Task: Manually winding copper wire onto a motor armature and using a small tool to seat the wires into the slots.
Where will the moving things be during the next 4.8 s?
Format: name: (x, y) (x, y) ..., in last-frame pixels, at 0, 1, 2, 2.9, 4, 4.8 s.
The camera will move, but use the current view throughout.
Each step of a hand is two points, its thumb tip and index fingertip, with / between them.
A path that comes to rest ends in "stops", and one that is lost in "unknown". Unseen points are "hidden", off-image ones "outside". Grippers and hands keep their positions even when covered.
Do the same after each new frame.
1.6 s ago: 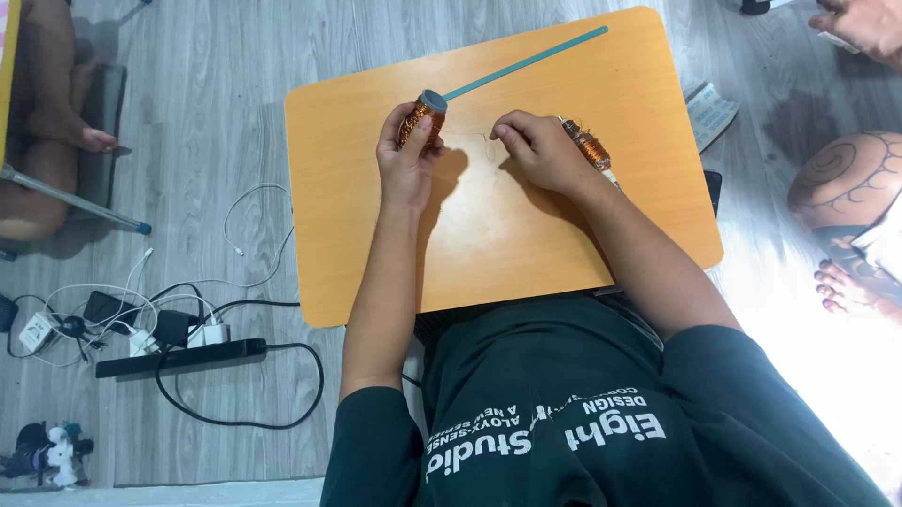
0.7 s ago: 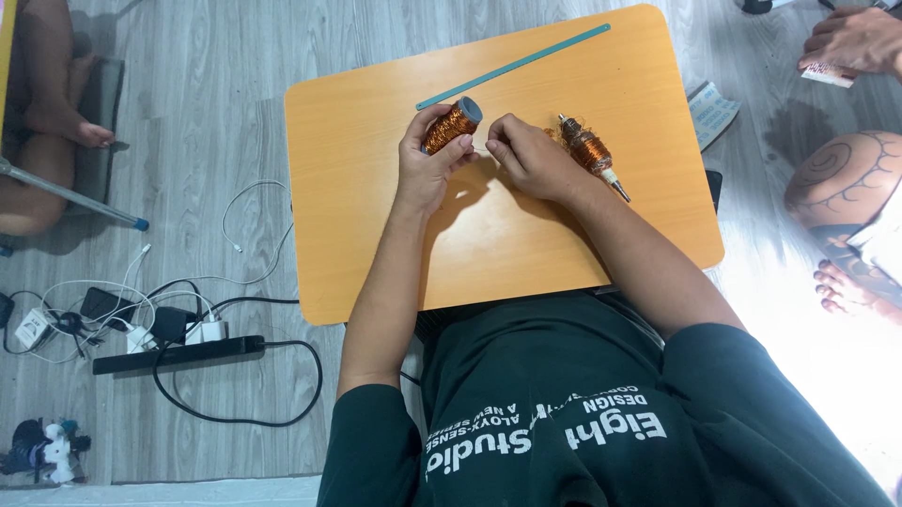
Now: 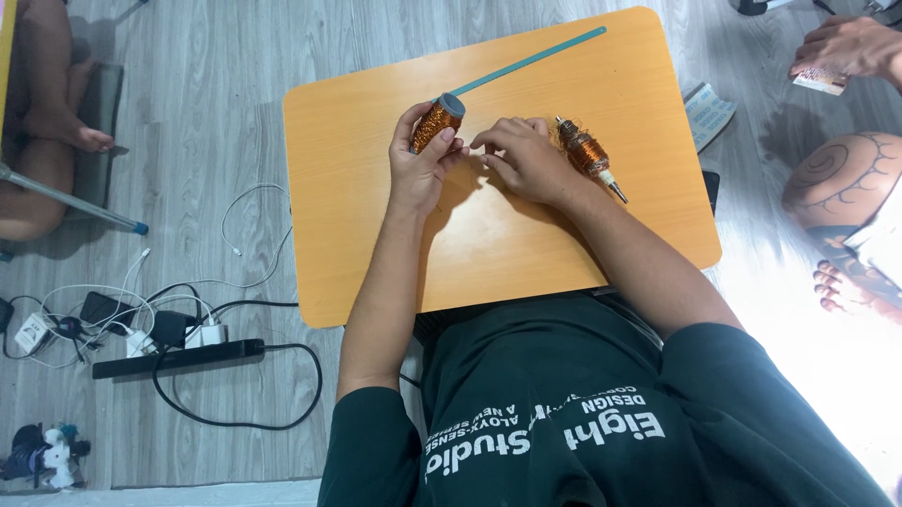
left hand: (451, 130)/(428, 103) (448, 127)/(422, 101) (449, 125)/(424, 101) (455, 133)/(436, 107) (428, 130)/(412, 103) (430, 128)/(415, 105)
right hand: (482, 159)/(475, 152) (480, 163)/(479, 161) (484, 153)/(474, 146) (468, 186)/(466, 176) (471, 188)/(467, 188) (492, 145)/(485, 140)

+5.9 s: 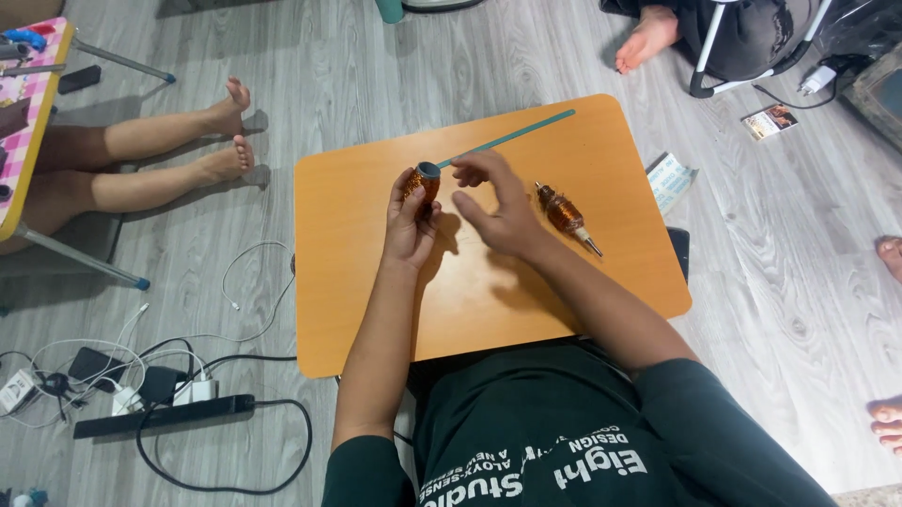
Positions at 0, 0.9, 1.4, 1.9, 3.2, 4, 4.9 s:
gray tube spool wound with copper wire: (423, 186) (394, 181) (392, 181) (416, 181) (426, 190) stops
left hand: (421, 190)/(409, 172) (387, 181)/(376, 167) (388, 179)/(374, 169) (414, 177)/(403, 164) (413, 187)/(431, 180) (430, 185)/(436, 179) (432, 186)/(433, 175)
right hand: (456, 192)/(454, 159) (452, 228)/(447, 223) (475, 187)/(472, 183) (480, 174)/(479, 170) (471, 191)/(469, 185) (460, 202)/(457, 199) (467, 200)/(460, 195)

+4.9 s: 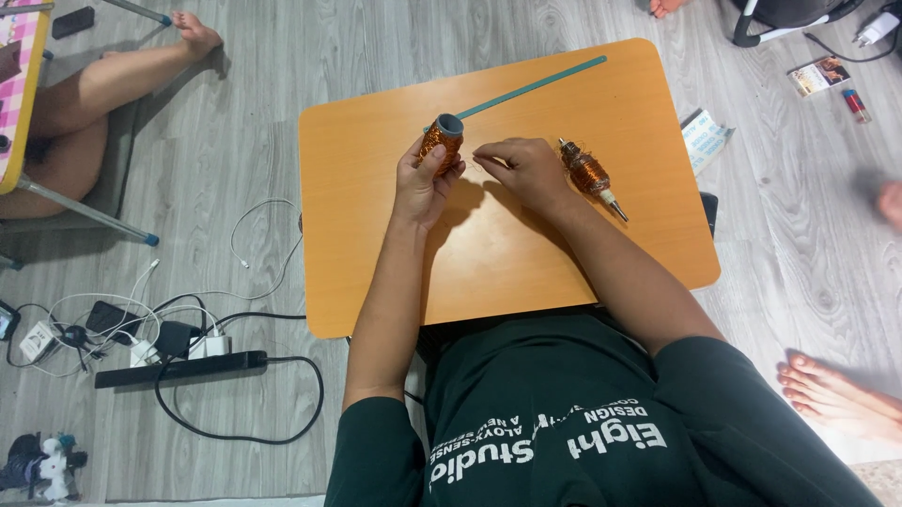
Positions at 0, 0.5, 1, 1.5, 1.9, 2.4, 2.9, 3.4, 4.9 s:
gray tube spool wound with copper wire: (441, 144) (439, 145) (440, 144) (442, 145) (443, 145) (432, 144) (419, 143) (380, 143) (441, 151)
left hand: (443, 145)/(444, 133) (437, 144)/(442, 134) (438, 145)/(443, 133) (438, 145)/(443, 133) (442, 144)/(445, 134) (429, 140)/(436, 131) (411, 143)/(421, 131) (364, 143)/(380, 127) (444, 153)/(443, 139)
right hand: (480, 161)/(473, 156) (479, 167)/(468, 163) (479, 168)/(469, 164) (479, 168)/(468, 163) (480, 167)/(469, 161) (481, 170)/(471, 162) (493, 174)/(481, 167) (508, 154)/(490, 145) (458, 189)/(461, 143)

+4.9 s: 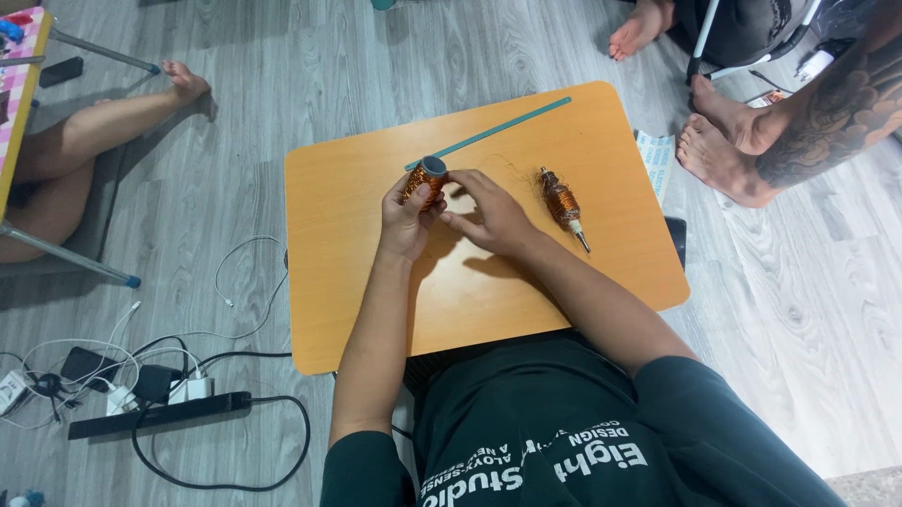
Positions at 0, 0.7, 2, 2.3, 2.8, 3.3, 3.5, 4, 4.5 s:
gray tube spool wound with copper wire: (424, 183) (430, 179) (422, 180) (431, 192) (450, 211) (462, 227) (449, 204) (423, 181) (434, 188)
left hand: (427, 185)/(425, 172) (438, 180)/(433, 165) (419, 181)/(425, 167) (424, 192)/(429, 171) (465, 233)/(459, 196) (474, 254)/(472, 219) (471, 221)/(454, 189) (414, 167)/(419, 171) (400, 171)/(440, 180)
right hand: (440, 219)/(442, 176) (450, 200)/(449, 185) (446, 207)/(452, 210) (460, 188)/(461, 197) (468, 179)/(472, 192) (466, 194)/(470, 200) (464, 193)/(455, 188) (461, 195)/(455, 200) (460, 186)/(461, 198)

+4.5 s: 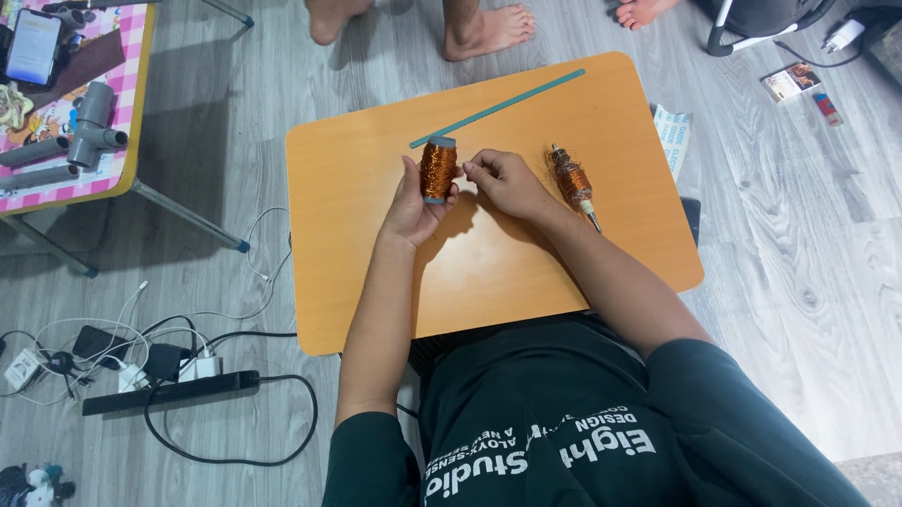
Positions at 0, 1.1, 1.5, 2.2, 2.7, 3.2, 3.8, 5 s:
gray tube spool wound with copper wire: (438, 169) (427, 143) (425, 150) (427, 169) (455, 201) (441, 176) (434, 157) (438, 170)
left hand: (403, 152)/(445, 160) (419, 152)/(401, 141) (427, 148)/(399, 132) (408, 152)/(433, 146) (466, 199)/(457, 182) (460, 175)/(437, 164) (419, 145)/(419, 160) (451, 164)/(436, 153)
right hand: (466, 167)/(466, 180) (465, 175)/(462, 176) (456, 181)/(450, 175) (460, 182)/(475, 183) (470, 185)/(484, 180) (472, 172)/(482, 175) (466, 180)/(464, 186) (472, 175)/(469, 186)

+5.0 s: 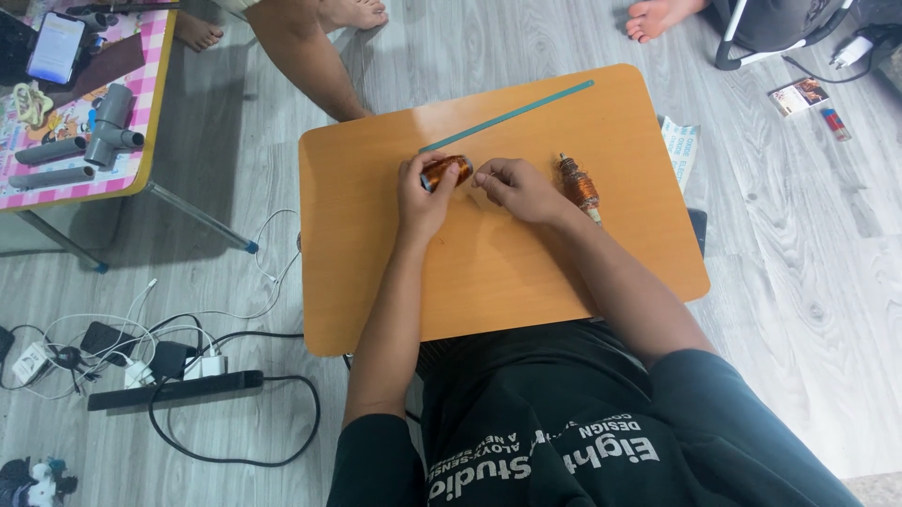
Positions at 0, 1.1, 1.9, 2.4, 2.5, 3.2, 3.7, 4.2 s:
left hand: (460, 167)/(446, 156) (444, 157)/(451, 166) (432, 150)/(456, 158) (440, 159)/(447, 158) (437, 158)/(450, 161) (454, 166)/(461, 158) (426, 153)/(454, 151) (429, 154)/(443, 150)
right hand: (480, 179)/(477, 190) (473, 172)/(494, 189) (478, 174)/(487, 183) (477, 178)/(484, 183) (478, 176)/(486, 181) (477, 179)/(483, 184) (481, 175)/(488, 179) (486, 168)/(494, 172)

